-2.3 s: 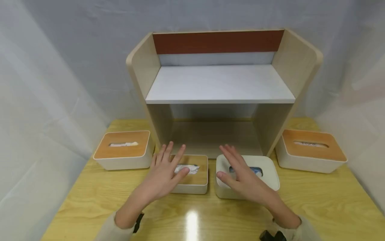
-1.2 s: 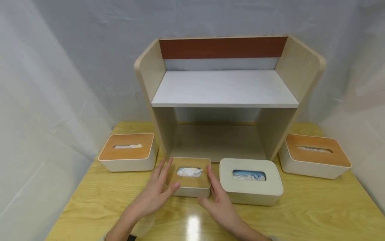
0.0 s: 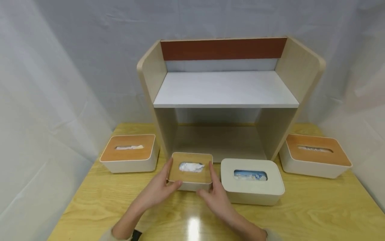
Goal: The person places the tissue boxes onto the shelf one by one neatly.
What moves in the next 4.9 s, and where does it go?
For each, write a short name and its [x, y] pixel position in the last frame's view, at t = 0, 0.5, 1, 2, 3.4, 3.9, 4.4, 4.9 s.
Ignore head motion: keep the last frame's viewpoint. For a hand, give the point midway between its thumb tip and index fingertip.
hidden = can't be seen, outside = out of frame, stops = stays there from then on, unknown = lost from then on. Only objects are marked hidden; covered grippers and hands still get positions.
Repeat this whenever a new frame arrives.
small white tissue box with bamboo lid: [191, 171] [193, 162] [193, 159] [195, 150] [194, 139] stops
left hand: [172, 166] [175, 157] [175, 154] [174, 153] [175, 143] [173, 145] [183, 147] [196, 160]
right hand: [199, 172] [200, 161] [202, 162] [204, 157] [202, 144] [208, 144] [223, 147] [249, 158]

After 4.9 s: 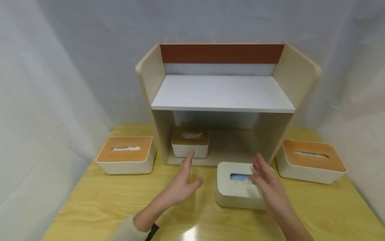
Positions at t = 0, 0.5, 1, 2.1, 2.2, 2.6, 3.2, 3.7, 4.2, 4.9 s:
cream tissue box with blue pack inside: [246, 183] [246, 183] [247, 184] [247, 184] [247, 184] [244, 178] [241, 168] [240, 164] [238, 162] [237, 158]
left hand: [193, 162] [202, 172] [208, 178] [218, 177] [218, 177] [214, 172] [214, 162] [212, 158] [211, 156] [211, 153]
right hand: [246, 161] [273, 178] [267, 185] [263, 183] [263, 183] [260, 176] [257, 168] [254, 163] [251, 161] [252, 158]

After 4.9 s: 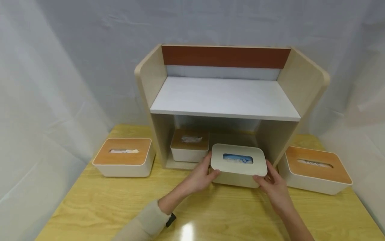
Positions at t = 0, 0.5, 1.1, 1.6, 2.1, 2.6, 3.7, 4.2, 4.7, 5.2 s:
cream tissue box with blue pack inside: [238, 165] [238, 164] [238, 163] [239, 157] [239, 153] stops
left hand: [211, 158] [208, 161] [209, 169] [211, 163] [212, 158] [213, 158] [201, 164] [180, 168] [150, 164] [128, 161]
right hand: [253, 165] [255, 167] [254, 173] [254, 166] [254, 162] [254, 159] [248, 167] [231, 169] [202, 168] [177, 174]

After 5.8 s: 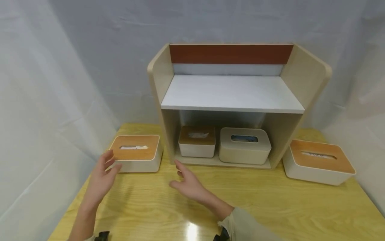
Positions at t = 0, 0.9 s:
right hand: [168, 168] [151, 160]

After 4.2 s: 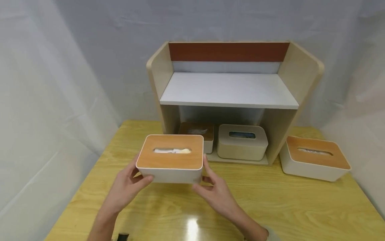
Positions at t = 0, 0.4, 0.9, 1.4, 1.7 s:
white tissue box with orange wooden lid: [171, 157] [178, 153] [187, 146] [194, 131] [198, 117]
left hand: [147, 160] [151, 155] [158, 149] [162, 138] [163, 124]
right hand: [193, 168] [200, 165] [211, 159] [225, 143] [231, 128]

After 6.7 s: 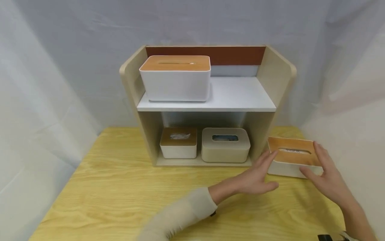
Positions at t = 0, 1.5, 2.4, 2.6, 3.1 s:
white tissue box with orange wooden lid: [295, 157] [296, 158] [305, 166] [307, 169] [305, 172]
left hand: [270, 164] [267, 163] [274, 173] [273, 176] [268, 179]
right hand: [299, 153] [305, 160] [318, 168] [323, 171] [323, 174]

